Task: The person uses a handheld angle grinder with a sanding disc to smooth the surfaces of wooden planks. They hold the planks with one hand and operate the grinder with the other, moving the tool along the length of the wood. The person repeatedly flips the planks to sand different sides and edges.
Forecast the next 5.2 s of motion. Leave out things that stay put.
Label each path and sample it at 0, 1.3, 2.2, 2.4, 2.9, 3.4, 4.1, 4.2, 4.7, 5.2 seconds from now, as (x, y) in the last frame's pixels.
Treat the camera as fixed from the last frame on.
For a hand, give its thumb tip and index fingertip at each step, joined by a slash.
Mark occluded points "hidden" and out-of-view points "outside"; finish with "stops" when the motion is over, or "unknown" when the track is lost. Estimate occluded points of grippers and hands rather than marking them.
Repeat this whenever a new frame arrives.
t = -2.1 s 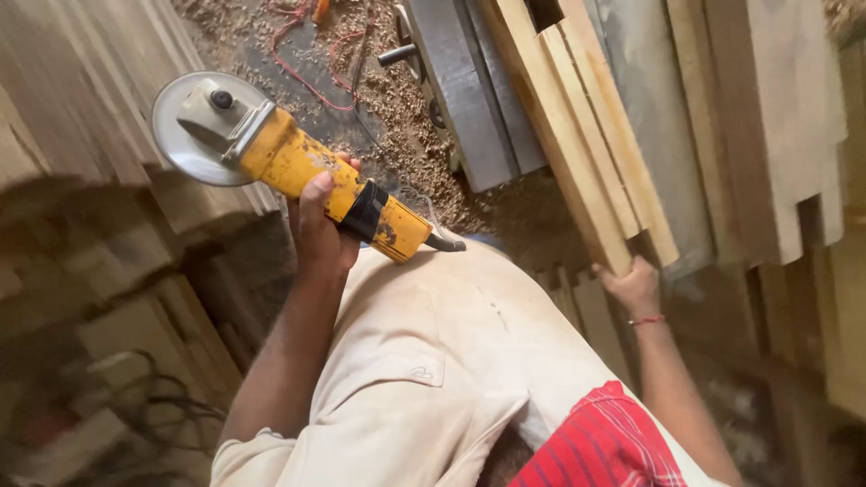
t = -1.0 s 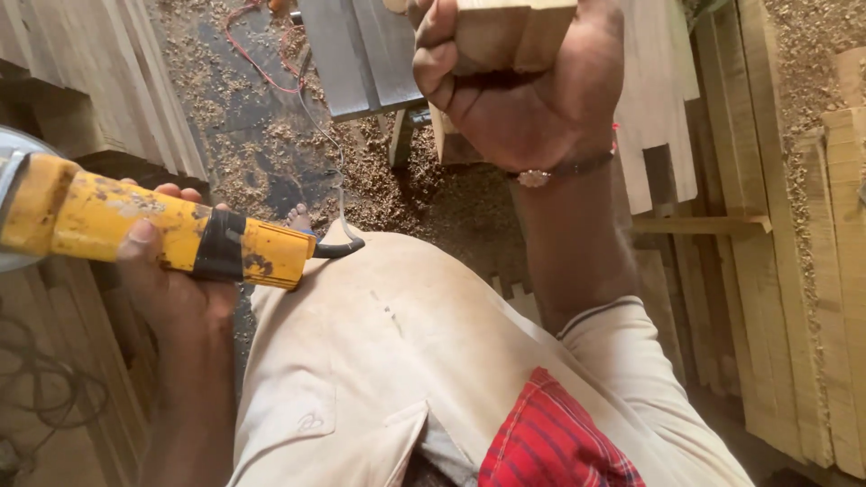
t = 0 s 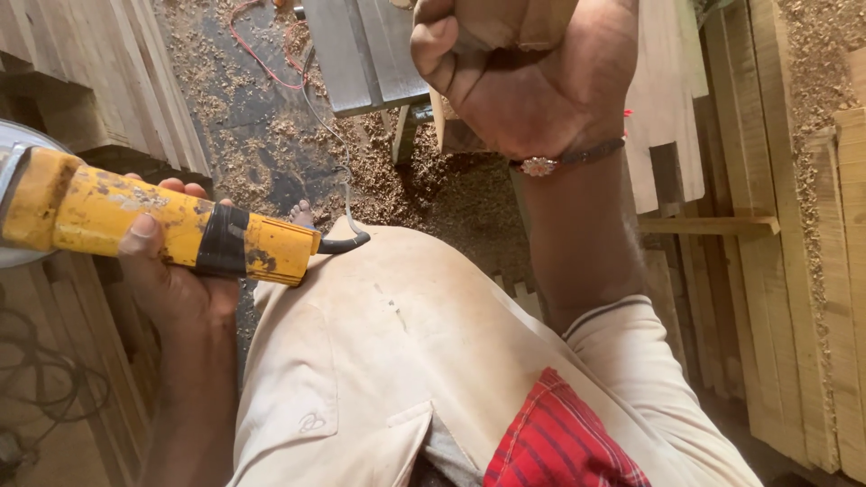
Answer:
yellow angle grinder: (119, 214) (112, 287) outside outside outside outside outside outside outside (255, 8)
pale grooved wooden plank with mortise: (507, 24) (345, 19) outside stops
left hand: (146, 219)/(132, 180) (143, 279)/(155, 250) outside outside outside outside outside outside (258, 10)/outside (260, 30)/(276, 2)
right hand: outside/(554, 29) (453, 177)/(457, 166) (185, 80)/(208, 29) (149, 38)/(189, 2) outside outside outside outside (221, 70)/outside (203, 71)/(275, 7)

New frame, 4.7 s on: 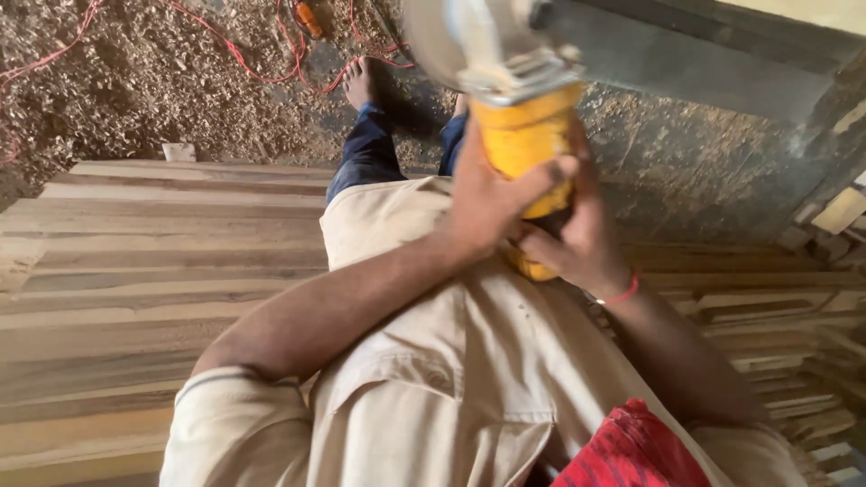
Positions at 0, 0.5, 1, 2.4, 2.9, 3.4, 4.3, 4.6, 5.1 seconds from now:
yellow angle grinder: (521, 124) (542, 153) (237, 130) (626, 170) (261, 95) (445, 116) (706, 202) (750, 228) (793, 253)
left hand: (565, 165)/(529, 103) (581, 191)/(544, 124) (290, 166)/(273, 115) (650, 210)/(620, 152) (304, 137)/(296, 85) (487, 160)/(474, 102) (731, 237)/(709, 193) (762, 262)/(741, 209) (834, 262)/(801, 227)
right hand: (515, 226)/(569, 124) (514, 245)/(574, 147) (311, 251)/(304, 99) (575, 242)/(658, 174) (304, 219)/(331, 66) (452, 218)/(513, 98) (659, 266)/(754, 200) (700, 278)/(802, 227) (770, 264)/(804, 243)

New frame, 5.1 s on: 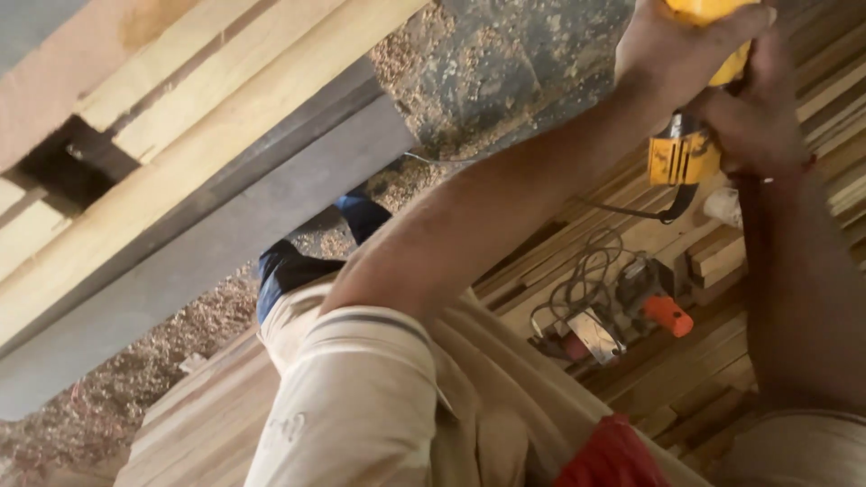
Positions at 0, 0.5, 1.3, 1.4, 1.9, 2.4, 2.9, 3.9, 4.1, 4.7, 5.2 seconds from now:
yellow angle grinder: (704, 47) (610, 49) (118, 297) (47, 339) outside (318, 106) (164, 230) (103, 296) (21, 344) (132, 247) (340, 145)
pale grooved wooden plank with mortise: (176, 115) (176, 115) (176, 115) (176, 115) (176, 115) outside (111, 63) stops
left hand: (774, 14)/outside (661, 55)/(613, 20) (157, 312)/(146, 267) (74, 350)/(75, 298) (45, 353)/(50, 286) (101, 133)/(69, 136) (192, 265)/(212, 215) (130, 310)/(124, 267) (60, 356)/(63, 311) (162, 265)/(149, 223) (374, 175)/(349, 126)
right hand: (672, 91)/(697, 28) (599, 132)/(635, 15) (231, 348)/(117, 260) (171, 373)/(17, 310) (111, 388)/outside (330, 217)/(333, 104) (221, 304)/(142, 197) (170, 347)/(65, 280) (120, 385)/outside (218, 301)/(120, 213) (350, 237)/(340, 130)

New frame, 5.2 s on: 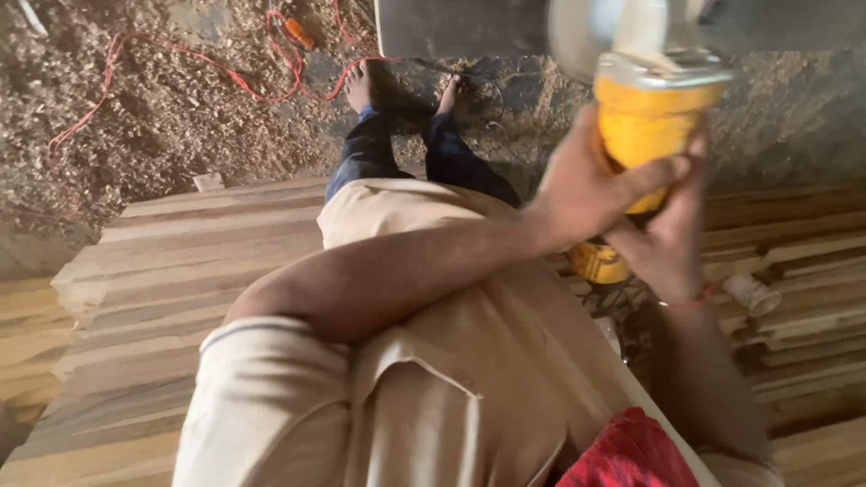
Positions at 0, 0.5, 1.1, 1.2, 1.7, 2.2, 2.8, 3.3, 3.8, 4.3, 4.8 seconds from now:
yellow angle grinder: (647, 122) (425, 139) (220, 121) (274, 125) (614, 162) (810, 232) (824, 304) (818, 271) (835, 266) (807, 254) (705, 208)
pale grooved wooden plank with mortise: outside outside outside outside outside outside (564, 109) outside outside (404, 5) outside
left hand: (674, 167)/(633, 106) (456, 181)/(435, 122) (278, 168)/(261, 110) (326, 173)/(302, 113) (653, 207)/(619, 144) (831, 270)/(787, 219) (567, 182)/(633, 79) (511, 1)/outside outside (295, 98)/outside outside
right hand: (584, 206)/(678, 113) (412, 231)/(440, 118) (290, 239)/(271, 79) (327, 238)/(330, 85) (578, 250)/(673, 141) (741, 285)/(859, 227) (776, 327)/(831, 301) (764, 304)/(823, 277) (774, 303)/(839, 275) (745, 303)/(819, 256) (651, 281)/(738, 192)

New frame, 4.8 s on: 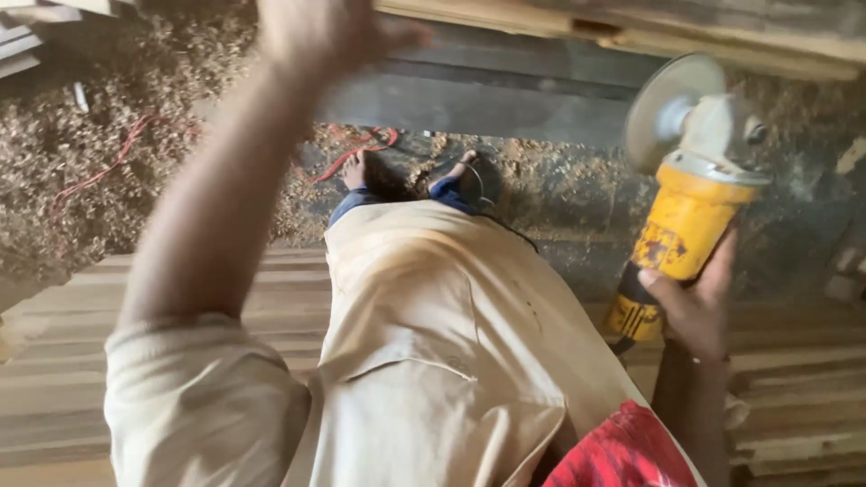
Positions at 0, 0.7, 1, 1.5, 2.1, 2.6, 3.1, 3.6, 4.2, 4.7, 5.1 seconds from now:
yellow angle grinder: (687, 210) (324, 101) (319, 103) (510, 129) (548, 145) (212, 111) (411, 127) (585, 170) (331, 149) (346, 140) (433, 148)
left hand: (416, 37)/outside (362, 118)/(353, 82) (352, 121)/(344, 88) (546, 151)/(527, 111) (582, 173)/(557, 131) (239, 126)/(243, 92) (447, 150)/(437, 117) (615, 202)/(595, 156) (376, 169)/(370, 133) (383, 157)/(379, 124) (479, 174)/(471, 144)
right hand: (648, 270)/(712, 199) (372, 191)/(349, 48) (371, 194)/(341, 54) (513, 217)/(550, 90) (530, 232)/(584, 115) (278, 195)/(227, 62) (438, 219)/(440, 88) (558, 243)/(621, 137) (354, 203)/(355, 116) (364, 195)/(374, 104) (432, 199)/(455, 117)

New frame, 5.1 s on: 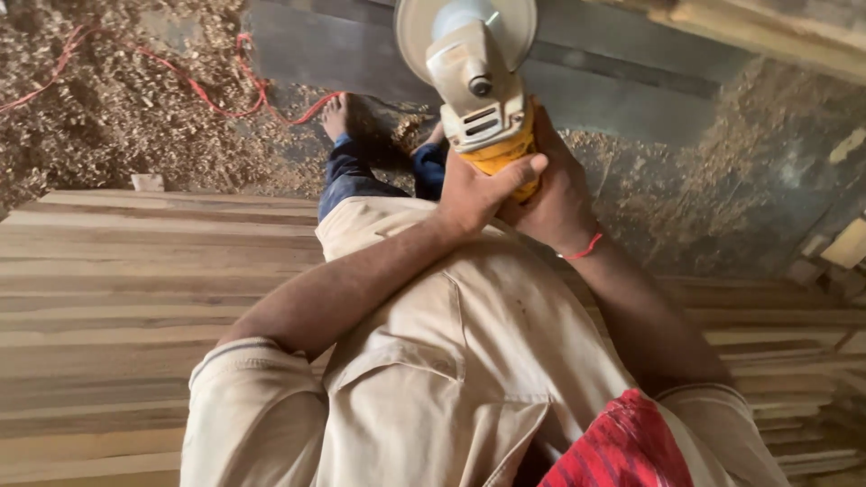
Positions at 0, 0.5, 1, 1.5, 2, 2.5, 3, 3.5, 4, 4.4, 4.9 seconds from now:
yellow angle grinder: (490, 129) (565, 138) (469, 122) (312, 91) (486, 94) (582, 132) (579, 121) (799, 178) (799, 175) (551, 98) (557, 124)
left hand: (540, 163)/(529, 127) (600, 183)/(570, 127) (520, 156)/(499, 119) (376, 121)/(366, 87) (538, 125)/(526, 85) (615, 170)/(607, 119) (615, 142)/(610, 116) (830, 214)/(811, 167) (833, 206)/(810, 166) (583, 129)/(579, 99) (591, 167)/(581, 132)
right hand: (481, 186)/(527, 97) (540, 186)/(577, 121) (461, 183)/(492, 91) (361, 161)/(359, 48) (490, 150)/(517, 55) (566, 205)/(598, 108) (577, 201)/(608, 80) (790, 240)/(829, 165) (786, 229)/(831, 157) (554, 179)/(577, 65) (540, 183)/(588, 104)

